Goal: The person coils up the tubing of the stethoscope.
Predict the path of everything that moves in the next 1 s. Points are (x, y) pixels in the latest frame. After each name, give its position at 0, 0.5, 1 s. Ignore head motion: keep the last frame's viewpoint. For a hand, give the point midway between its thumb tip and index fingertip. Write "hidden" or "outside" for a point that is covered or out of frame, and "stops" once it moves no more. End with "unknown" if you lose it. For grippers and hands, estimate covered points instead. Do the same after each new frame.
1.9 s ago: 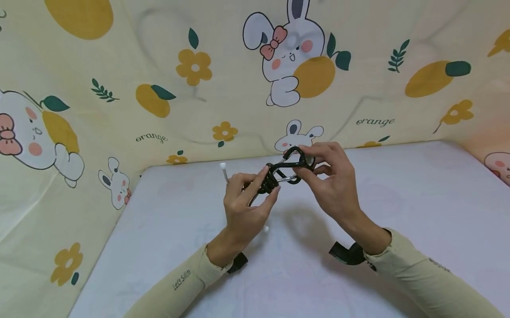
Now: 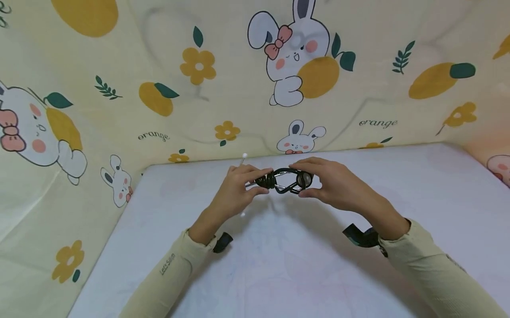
black stethoscope with white ear tips: (277, 181) (278, 183) (278, 192)
left hand: (275, 181) (272, 183) (271, 192)
right hand: (299, 182) (303, 183) (301, 193)

